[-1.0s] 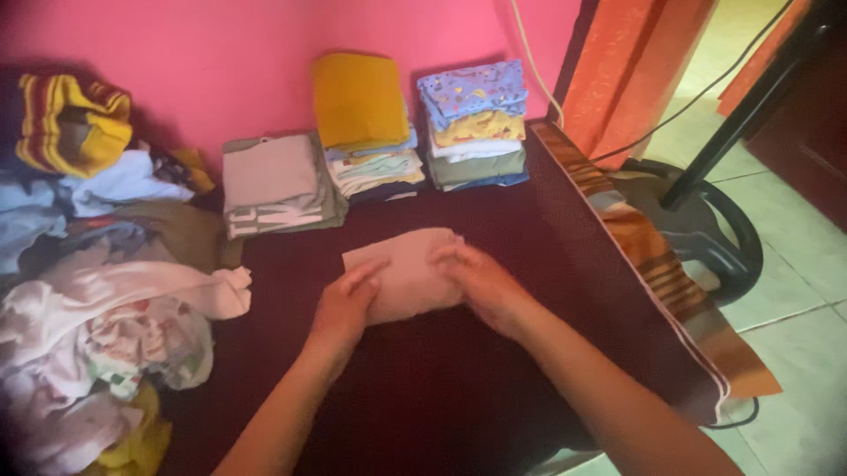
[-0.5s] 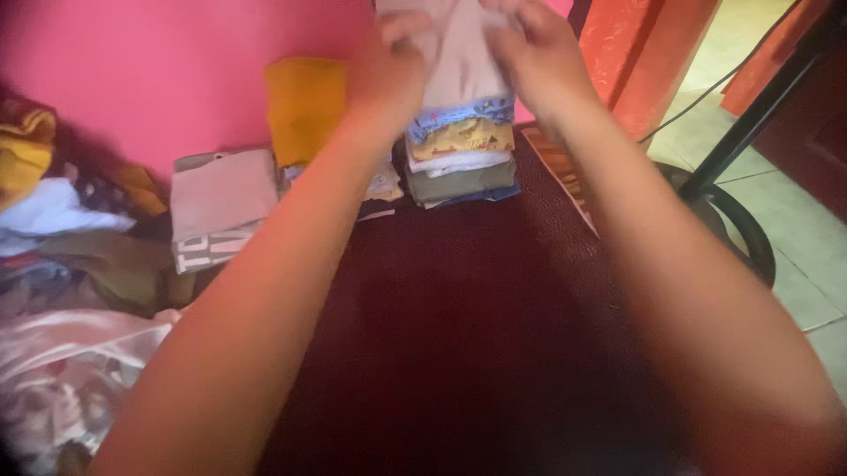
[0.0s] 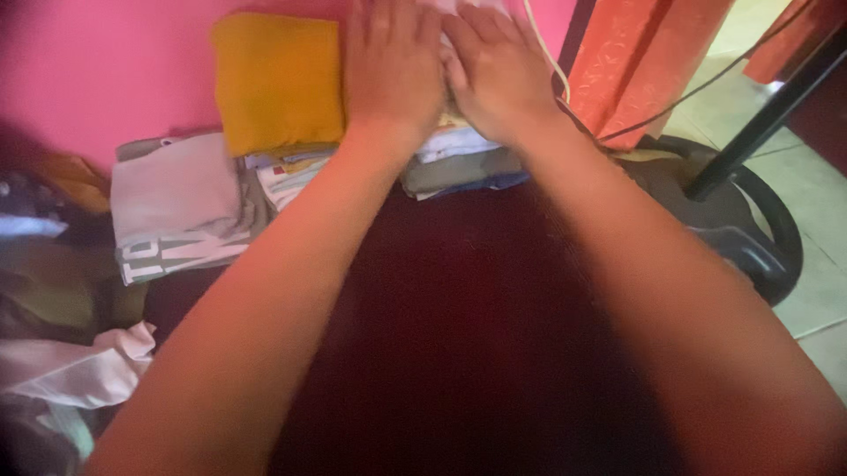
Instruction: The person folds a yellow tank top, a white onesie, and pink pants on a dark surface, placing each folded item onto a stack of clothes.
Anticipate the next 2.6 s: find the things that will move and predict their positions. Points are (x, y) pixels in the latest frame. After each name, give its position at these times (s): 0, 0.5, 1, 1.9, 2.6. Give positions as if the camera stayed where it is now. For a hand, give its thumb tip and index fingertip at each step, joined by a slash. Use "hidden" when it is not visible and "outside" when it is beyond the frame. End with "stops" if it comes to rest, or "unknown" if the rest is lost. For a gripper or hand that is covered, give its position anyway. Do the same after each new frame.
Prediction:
folded pale pink pants: (443, 33) (457, 58) (450, 46) stops
left hand: (436, 49)/(427, 9) (457, 68)/(436, 35) (389, 240)/(391, 183) outside outside
right hand: (448, 55)/(449, 14) (460, 64)/(462, 27) (404, 196)/(391, 134) (244, 446)/(212, 413) outside/(176, 447)

